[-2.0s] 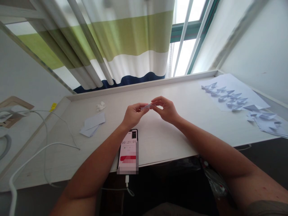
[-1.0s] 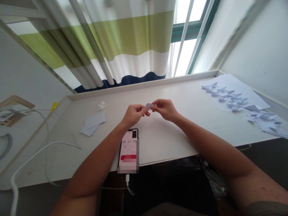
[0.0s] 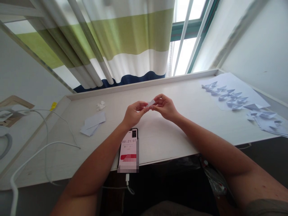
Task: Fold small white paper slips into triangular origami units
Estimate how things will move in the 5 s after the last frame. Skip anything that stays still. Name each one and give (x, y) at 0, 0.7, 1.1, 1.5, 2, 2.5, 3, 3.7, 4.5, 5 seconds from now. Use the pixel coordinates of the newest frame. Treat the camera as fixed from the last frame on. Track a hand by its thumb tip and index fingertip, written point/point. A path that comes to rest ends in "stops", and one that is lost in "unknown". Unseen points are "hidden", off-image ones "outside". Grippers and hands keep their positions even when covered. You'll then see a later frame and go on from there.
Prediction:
left hand: (152, 108)/(148, 106) (152, 108)/(150, 105) (150, 108)/(147, 101) (150, 106)/(149, 106) (149, 106)/(149, 104) (150, 107)/(150, 107) (152, 107)/(149, 107) (150, 108)/(146, 100) (147, 103)/(141, 103) (146, 103)/(144, 101)
right hand: (149, 109)/(154, 102) (149, 107)/(153, 105) (149, 107)/(150, 100) (151, 104)/(149, 103) (151, 104)/(148, 105) (150, 106)/(148, 107) (150, 105)/(150, 105) (150, 107)/(150, 108) (151, 102)/(153, 104) (151, 103)/(152, 105)

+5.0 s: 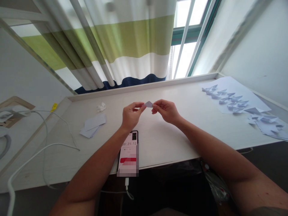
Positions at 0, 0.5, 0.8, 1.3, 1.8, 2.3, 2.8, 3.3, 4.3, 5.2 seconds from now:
left hand: (147, 106)/(145, 104) (148, 107)/(146, 108) (148, 107)/(143, 103) (149, 106)/(144, 105) (150, 106)/(146, 104) (151, 107)/(147, 105) (150, 106)/(147, 105) (148, 107)/(147, 108) (153, 111)/(150, 104) (153, 112)/(150, 112)

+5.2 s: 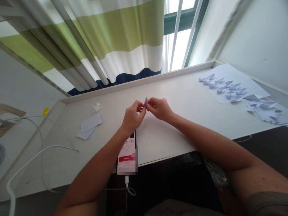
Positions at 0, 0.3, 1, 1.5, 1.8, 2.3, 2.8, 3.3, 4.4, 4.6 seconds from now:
left hand: (148, 108)/(145, 108) (146, 108)/(144, 109) (143, 103)/(137, 102) (146, 106)/(136, 99) (145, 104)/(143, 105) (151, 108)/(146, 108) (149, 108)/(147, 110) (148, 105)/(146, 107) (146, 103)/(145, 104) (148, 106)/(143, 103)
right hand: (145, 105)/(147, 108) (147, 105)/(145, 105) (145, 105)/(140, 105) (142, 105)/(144, 107) (141, 109)/(145, 110) (144, 104)/(147, 108) (146, 100)/(147, 103) (145, 109)/(141, 103) (145, 103)/(146, 106) (146, 101)/(147, 104)

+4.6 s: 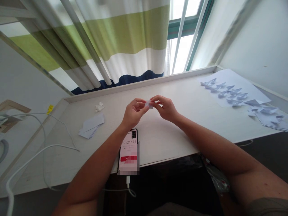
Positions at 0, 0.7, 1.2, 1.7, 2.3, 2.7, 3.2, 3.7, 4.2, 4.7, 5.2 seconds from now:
left hand: (151, 107)/(146, 104) (150, 105)/(146, 104) (151, 106)/(148, 107) (147, 103)/(144, 104) (148, 102)/(149, 105) (147, 103)/(147, 108) (149, 106)/(149, 108) (151, 107)/(148, 107) (151, 107)/(145, 104) (152, 107)/(146, 105) (150, 105)/(148, 110)
right hand: (149, 102)/(150, 105) (147, 103)/(150, 103) (145, 105)/(146, 105) (146, 103)/(147, 103) (147, 104)/(147, 108) (151, 110)/(141, 107) (148, 110)/(146, 111) (147, 108)/(150, 107) (148, 108)/(152, 104) (148, 107)/(153, 105) (147, 104)/(148, 107)

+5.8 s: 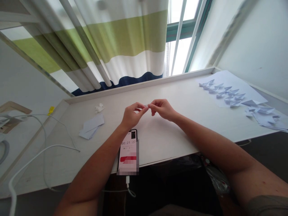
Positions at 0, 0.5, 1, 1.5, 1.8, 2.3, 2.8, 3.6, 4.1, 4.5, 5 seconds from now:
left hand: (149, 108)/(146, 110) (148, 108)/(149, 105) (150, 109)/(150, 104) (148, 107)/(149, 106) (146, 104)/(146, 105) (152, 108)/(146, 107) (149, 108)/(147, 110) (144, 104)/(142, 105) (148, 108)/(145, 108) (149, 108)/(146, 109) (150, 107)/(144, 103)
right hand: (146, 106)/(150, 110) (146, 105)/(149, 107) (147, 107)/(148, 107) (145, 109)/(147, 111) (145, 107)/(145, 109) (146, 107)/(148, 109) (146, 108)/(148, 111) (150, 99)/(151, 102) (150, 101)/(150, 102) (147, 109)/(150, 108) (147, 107)/(152, 105)

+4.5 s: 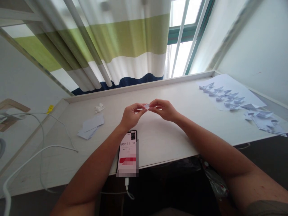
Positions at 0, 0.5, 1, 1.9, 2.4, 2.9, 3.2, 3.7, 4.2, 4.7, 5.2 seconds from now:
small folded white paper origami: (147, 107) (147, 107) (148, 108) (171, 105) (220, 109) (249, 116) (245, 119) hidden hidden hidden hidden
left hand: (149, 109)/(146, 110) (151, 108)/(145, 104) (152, 110)/(147, 107) (176, 106)/(168, 107) (227, 108)/(218, 105) (246, 115)/(244, 114) (242, 119)/(242, 117) (205, 104)/(198, 105) (90, 132)/(91, 130) (90, 132)/(91, 129) (92, 133)/(94, 129)
right hand: (148, 109)/(150, 109) (148, 108)/(152, 106) (147, 109)/(147, 106) (174, 103)/(169, 104) (218, 110)/(219, 106) (249, 119)/(252, 117) (246, 119)/(253, 120) (224, 109)/(220, 108) (121, 130)/(119, 130) (122, 135)/(119, 133) (123, 134)/(120, 133)

